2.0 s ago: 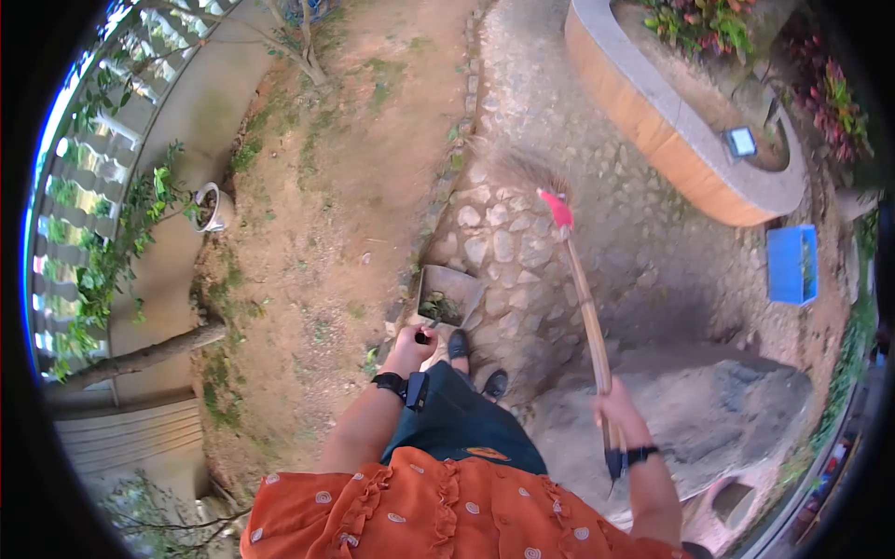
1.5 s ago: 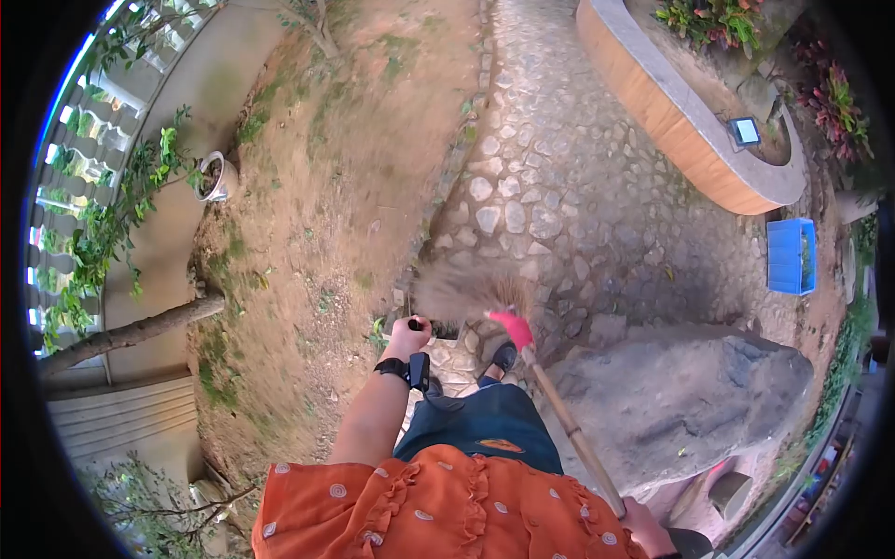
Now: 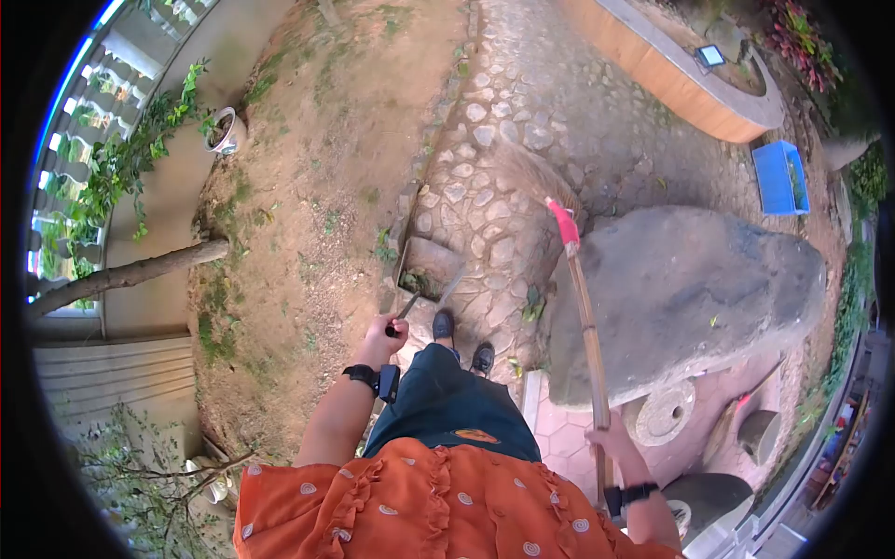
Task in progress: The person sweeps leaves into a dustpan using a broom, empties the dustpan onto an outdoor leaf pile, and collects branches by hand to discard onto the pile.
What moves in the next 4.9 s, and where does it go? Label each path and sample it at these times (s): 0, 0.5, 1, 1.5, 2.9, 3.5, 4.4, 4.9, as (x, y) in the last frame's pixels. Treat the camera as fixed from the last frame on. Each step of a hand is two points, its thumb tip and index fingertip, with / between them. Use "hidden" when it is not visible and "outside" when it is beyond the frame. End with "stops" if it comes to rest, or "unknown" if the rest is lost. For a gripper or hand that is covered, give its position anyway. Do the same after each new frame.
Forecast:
straw broom with red collar and bamboo handle: (572, 252) (476, 354) (478, 286) (465, 448) (460, 501) (474, 448) outside outside
long-handled metal dustpan: (428, 270) (422, 335) (415, 347) (417, 345) (412, 417) (413, 435) (416, 455) (410, 475)
left hand: (394, 310)/(391, 316) (393, 367)/(390, 368) (376, 395)/(376, 399) (389, 391)/(389, 394) (389, 481)/(387, 483) (389, 510)/(388, 514) (390, 534)/(389, 536) (397, 544)/(395, 545)
right hand: (587, 432)/(600, 418) (536, 532)/(546, 515) (506, 422)/(519, 409) outside outside (514, 520)/(520, 512) outside outside

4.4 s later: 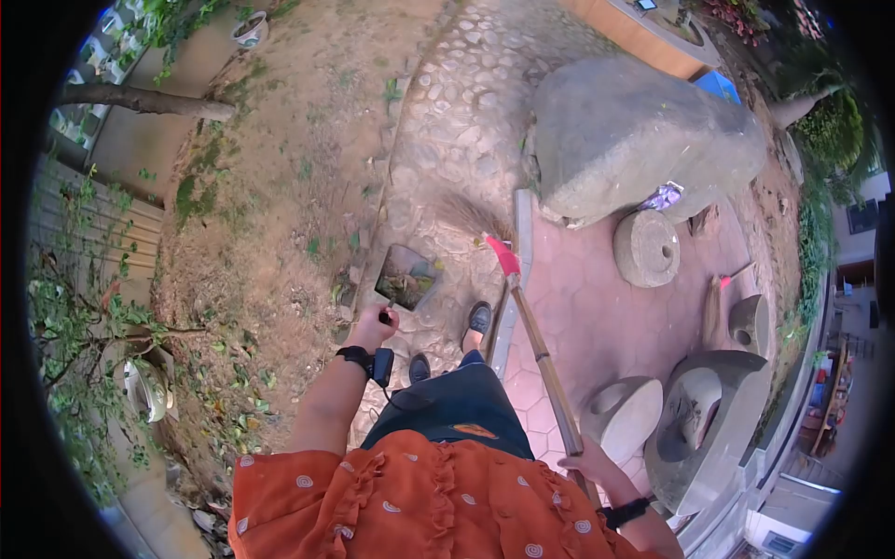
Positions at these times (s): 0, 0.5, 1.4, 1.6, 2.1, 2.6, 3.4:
straw broom with red collar and bamboo handle: (513, 279) (435, 347) (684, 345) (682, 355) (519, 382) (490, 418) outside
long-handled metal dustpan: (407, 277) (397, 305) (500, 311) (499, 312) (452, 323) (440, 319) (440, 319)
left hand: (385, 299)/(383, 303) (393, 323)/(391, 325) (532, 368)/(532, 374) (528, 368)/(527, 375) (472, 359)/(468, 361) (407, 345)/(417, 355) (606, 430)/(605, 439)
right hand: (560, 459)/(570, 444) (535, 545)/(535, 530) (677, 440)/(676, 441) (680, 410)/(679, 413) (495, 552)/(505, 546) outside outside

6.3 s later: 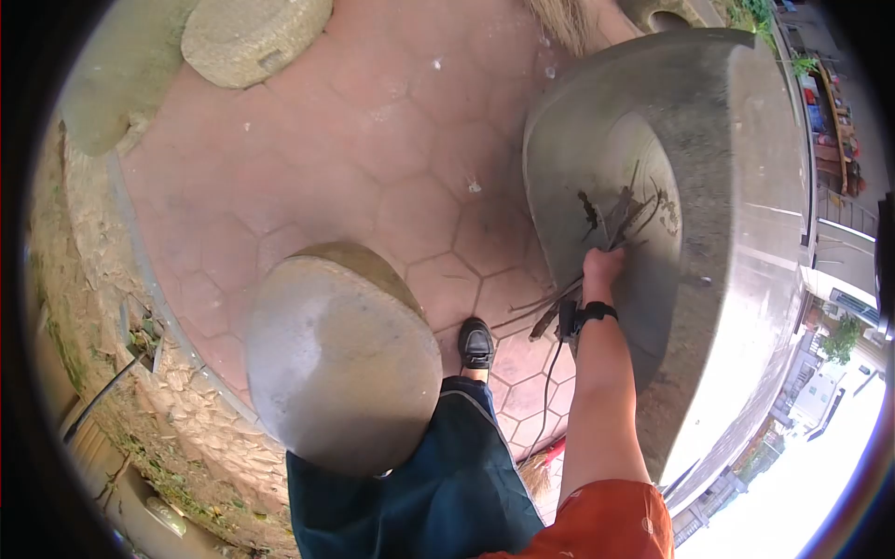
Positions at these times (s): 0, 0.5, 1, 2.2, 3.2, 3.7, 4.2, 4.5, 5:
long-handled metal dustpan: (144, 340) (144, 340) (144, 340) (120, 343) hidden hidden hidden hidden hidden

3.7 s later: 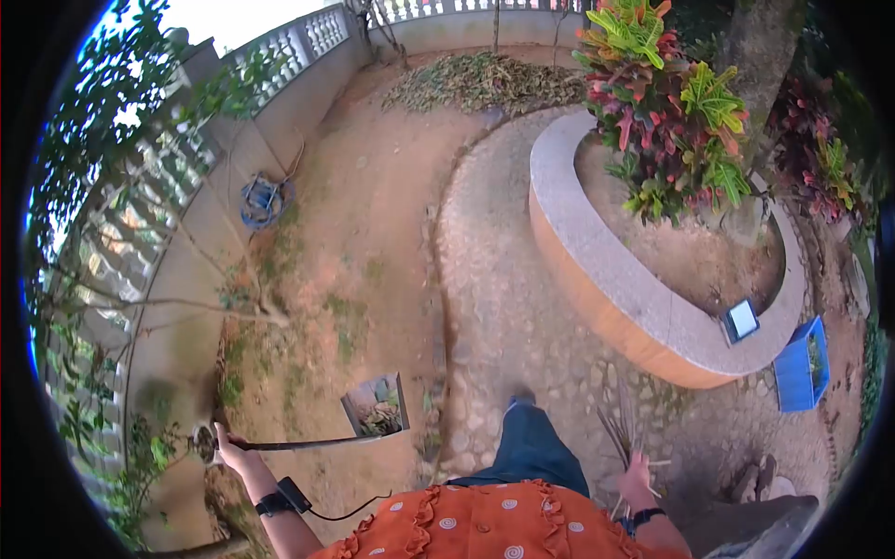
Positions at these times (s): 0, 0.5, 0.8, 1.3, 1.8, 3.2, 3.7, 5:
long-handled metal dustpan: (375, 407) (388, 276) (391, 244) (381, 173) (374, 138) (394, 73) (417, 84) (509, 172)
bundle of thin dry branches: (629, 447) (560, 209) (539, 164) (504, 125) (450, 54) (428, 33) hidden hidden
left hand: (213, 420)/(223, 435) (278, 199)/(284, 210) (312, 145)/(316, 151) (332, 86)/(338, 89) (333, 71)/(338, 73) (411, 24)/(407, 27) (418, 26)/(415, 28) (530, 32)/(524, 36)
right hand: (621, 471)/(634, 449) (560, 193)/(560, 180) (531, 149)/(533, 139) (499, 110)/(501, 107) (447, 40)/(444, 34) (451, 73)/(455, 75) (408, 81)/(405, 83) (387, 132)/(386, 134)

